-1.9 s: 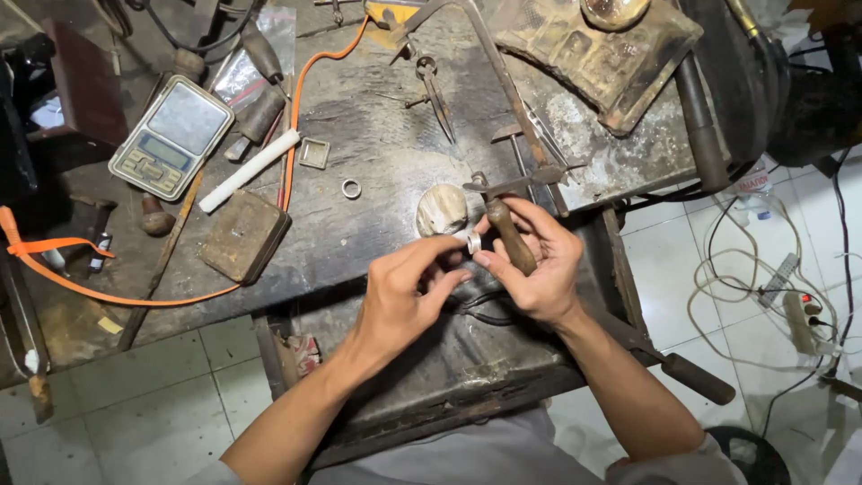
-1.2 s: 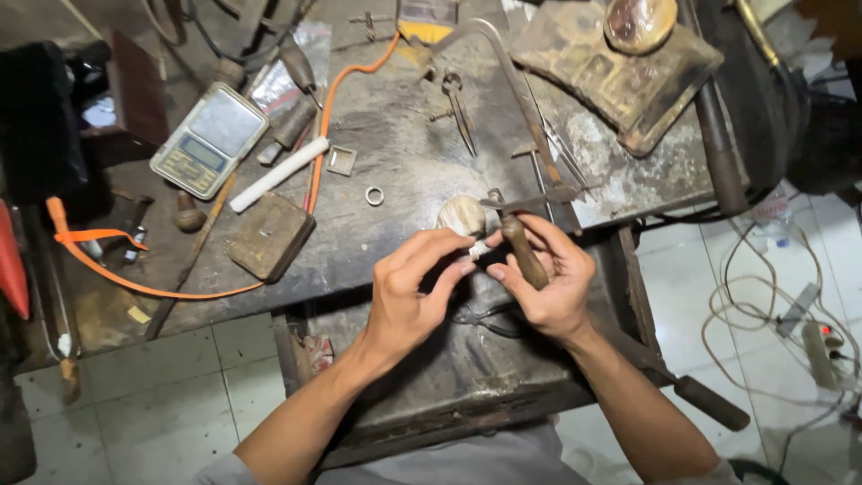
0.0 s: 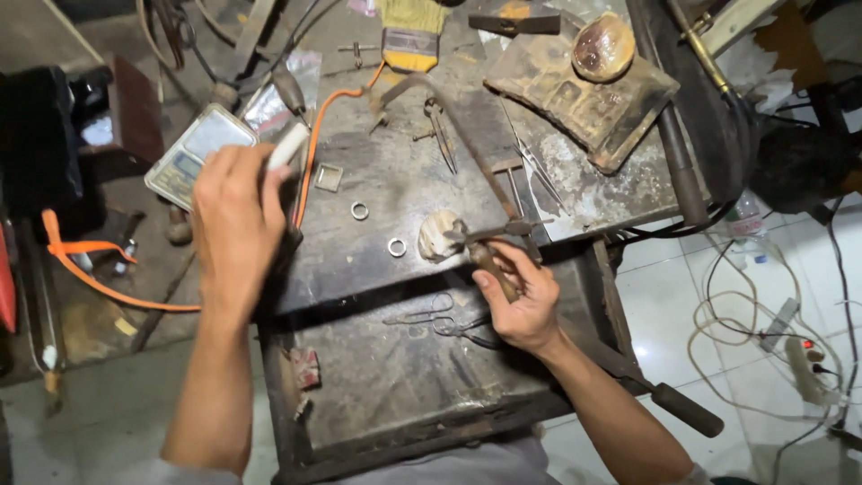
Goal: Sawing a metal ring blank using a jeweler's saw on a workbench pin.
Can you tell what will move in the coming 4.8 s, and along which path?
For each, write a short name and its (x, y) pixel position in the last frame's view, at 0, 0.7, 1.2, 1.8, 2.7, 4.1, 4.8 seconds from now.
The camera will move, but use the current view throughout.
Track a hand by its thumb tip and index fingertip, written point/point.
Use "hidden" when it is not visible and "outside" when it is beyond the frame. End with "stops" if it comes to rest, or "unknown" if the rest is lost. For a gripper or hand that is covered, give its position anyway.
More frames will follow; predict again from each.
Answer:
jeweler's saw with wooden handle: (485, 175) (431, 205) (462, 191) (489, 158) (465, 252) (464, 225) (459, 216)
silver ring blank: (397, 248) (397, 248) (397, 248) (420, 242) (436, 232) stops
white wax candle stick: (280, 155) (379, 263) (284, 171) (265, 184) stops
left hand: (280, 167)/(277, 154) (386, 245)/(397, 226) (287, 180)/(284, 155) (420, 248)/(422, 233) (441, 236)/(440, 228) (434, 232)/(440, 230) (437, 231)/(437, 233)
right hand: (478, 274)/(488, 248) (458, 286)/(455, 265) (471, 278)/(468, 257) (490, 270)/(498, 238) (480, 328)/(479, 307) (473, 303)/(473, 273) (470, 297)/(470, 268)

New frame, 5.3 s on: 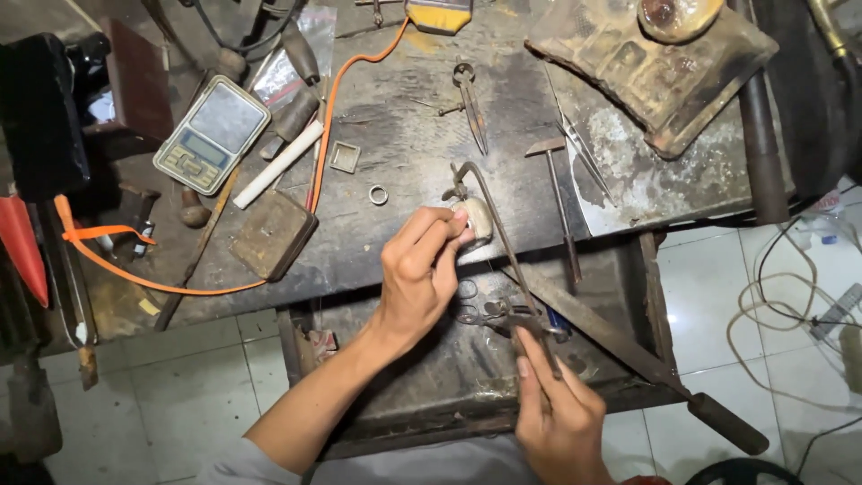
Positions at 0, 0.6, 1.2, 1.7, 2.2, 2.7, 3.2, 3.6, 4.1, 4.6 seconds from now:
jeweler's saw with wooden handle: (510, 256) (502, 235) (496, 210) (511, 247) (515, 226) (503, 231) (511, 227) (520, 226) (502, 235) (511, 230)
silver ring blank: (467, 225) (467, 226) (467, 224) (466, 223) (472, 226) (470, 225) (472, 225) (440, 210) (465, 224) (466, 223)
left hand: (461, 228)/(463, 233) (463, 228)/(462, 235) (462, 227)/(464, 234) (462, 225)/(459, 236) (471, 233)/(471, 215) (469, 231)/(468, 217) (466, 231)/(470, 215) (435, 221)/(432, 192) (462, 227)/(463, 221) (458, 227)/(463, 218)
right hand: (524, 363)/(525, 332) (507, 331)/(507, 298) (500, 303)/(502, 274) (520, 349)/(522, 322) (521, 327)/(525, 301) (513, 321)/(518, 295) (521, 320)/(524, 296) (527, 325)/(530, 302) (516, 323)/(519, 300) (525, 324)/(528, 303)

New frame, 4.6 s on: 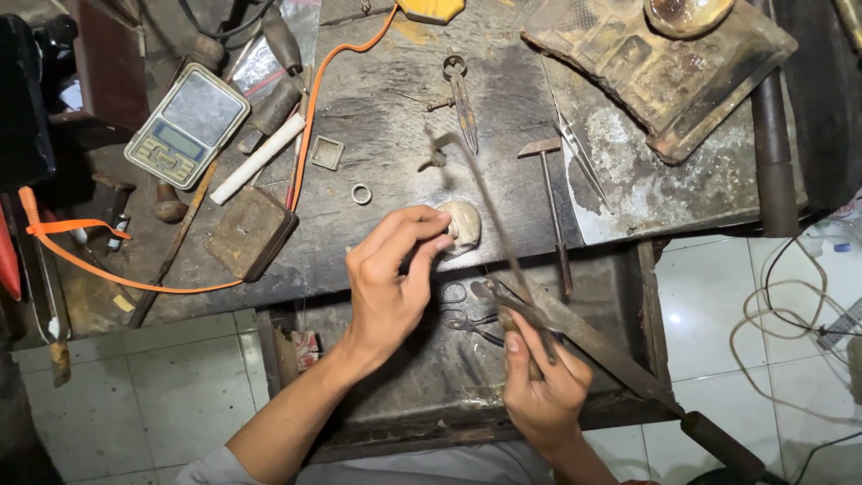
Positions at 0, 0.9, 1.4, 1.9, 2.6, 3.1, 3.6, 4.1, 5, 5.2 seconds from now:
jeweler's saw with wooden handle: (501, 236) (490, 236) (494, 250) (484, 222) (488, 226) (501, 256) (488, 223) (500, 248) (490, 214) (512, 261)
left hand: (442, 233)/(447, 224) (437, 236)/(446, 230) (446, 233)/(446, 233) (443, 233)/(445, 237) (446, 231)/(443, 244) (443, 233)/(447, 238) (446, 231)/(448, 233) (446, 233)/(448, 240) (443, 232)/(444, 246) (442, 232)/(443, 246)
right hand: (512, 335)/(516, 314) (506, 326)/(508, 302) (514, 351)/(515, 321) (497, 313)/(497, 280) (501, 319)/(499, 288) (511, 347)/(510, 318) (503, 318)/(501, 287) (508, 337)/(508, 308) (498, 308)/(497, 276) (520, 351)/(521, 324)

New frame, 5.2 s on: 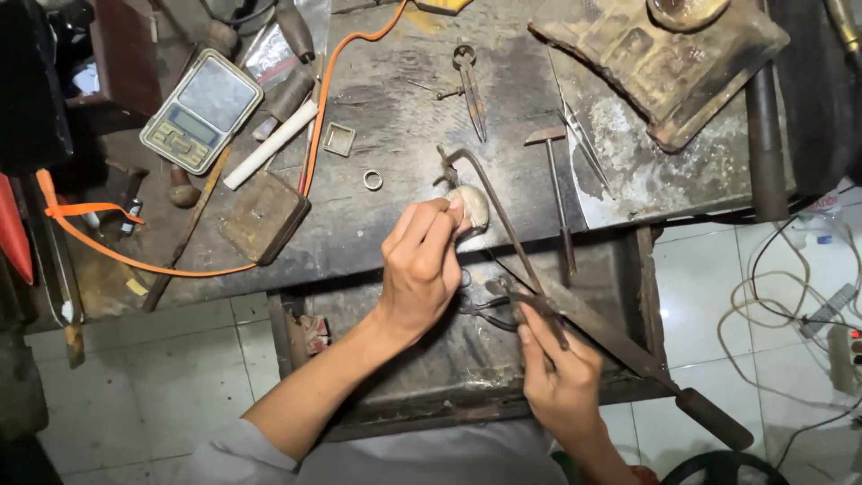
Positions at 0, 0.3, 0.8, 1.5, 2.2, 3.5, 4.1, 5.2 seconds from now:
jeweler's saw with wooden handle: (517, 245) (514, 246) (495, 206) (541, 229) (598, 225) (539, 242) (543, 247) (529, 238)
silver ring blank: (462, 216) (462, 217) (465, 220) (462, 220) (420, 221) (413, 232) (413, 232) (444, 206)
white wax candle stick: (271, 144) (271, 144) (271, 144) (271, 144) (271, 144) (436, 289) (372, 161) (283, 135)
left hand: (453, 214)/(454, 228) (456, 213)/(454, 227) (458, 212)/(456, 230) (451, 221)/(458, 219) (384, 251)/(420, 214) (449, 272)/(459, 260) (368, 177)/(372, 158) (448, 216)/(444, 200)
right hand: (525, 331)/(525, 305) (521, 336)/(524, 308) (504, 295)/(505, 265) (537, 329)/(543, 304) (551, 328)/(569, 300) (508, 347)/(536, 309) (510, 346)/(539, 317) (515, 334)/(530, 304)

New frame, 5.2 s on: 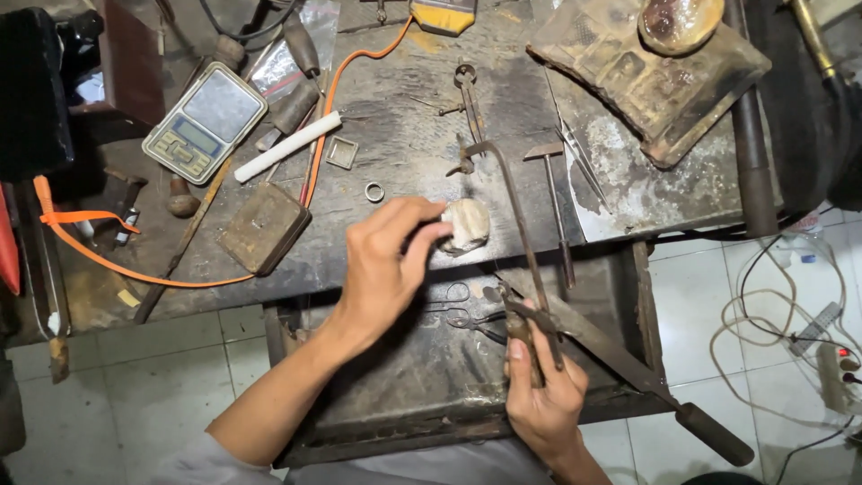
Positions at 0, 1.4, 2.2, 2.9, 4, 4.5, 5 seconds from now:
jeweler's saw with wooden handle: (528, 251) (473, 258) (478, 265) (474, 252) (469, 220) (480, 264) (469, 235)
silver ring blank: (446, 217) (434, 231) stops
left hand: (449, 227)/(446, 212) (428, 233)/(432, 229) (425, 233)/(426, 241) (426, 234)/(425, 244) stops
right hand: (515, 347)/(530, 316) (476, 345)/(479, 317) (483, 357)/(485, 327) (477, 340)/(478, 311) (467, 311)/(470, 278) (481, 352)/(480, 324) (467, 322)/(467, 289)

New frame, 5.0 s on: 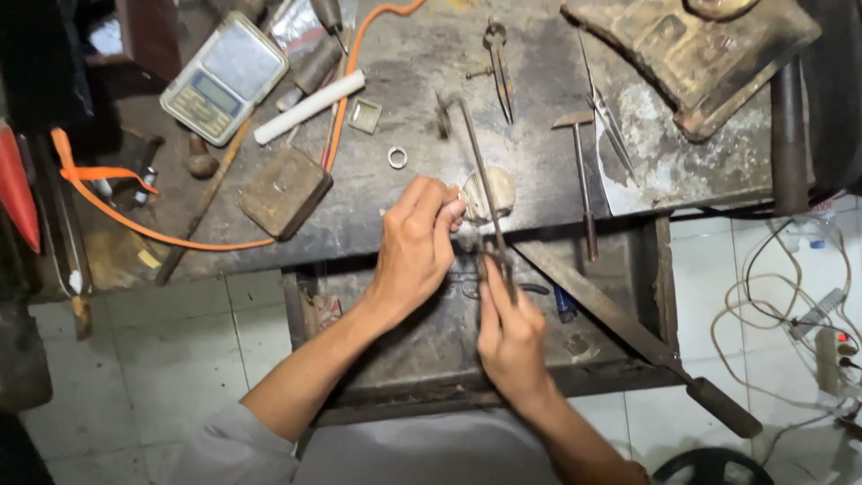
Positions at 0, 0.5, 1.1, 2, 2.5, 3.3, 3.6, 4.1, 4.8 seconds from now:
jeweler's saw with wooden handle: (490, 205) (502, 224) (501, 229) (492, 206) (528, 200) (575, 123) (579, 128) (578, 125) (570, 125)
silver ring blank: (461, 198) (461, 199) (460, 198) (460, 198) (461, 201) (481, 225) stops
left hand: (452, 200)/(448, 218) (449, 199)/(447, 218) (451, 201)/(447, 217) (451, 202)/(452, 210) (453, 204)/(456, 200) (481, 235)/(476, 210) (484, 237)/(477, 215) (486, 237)/(471, 223) (487, 236)/(469, 216)
right hand: (485, 292)/(487, 259) (495, 312)/(500, 282) (504, 323)/(505, 292) (498, 303)/(500, 272) (515, 306)/(526, 271) (500, 237)/(523, 186) (503, 237)/(527, 187) (506, 233)/(530, 183) (503, 234)/(524, 188)

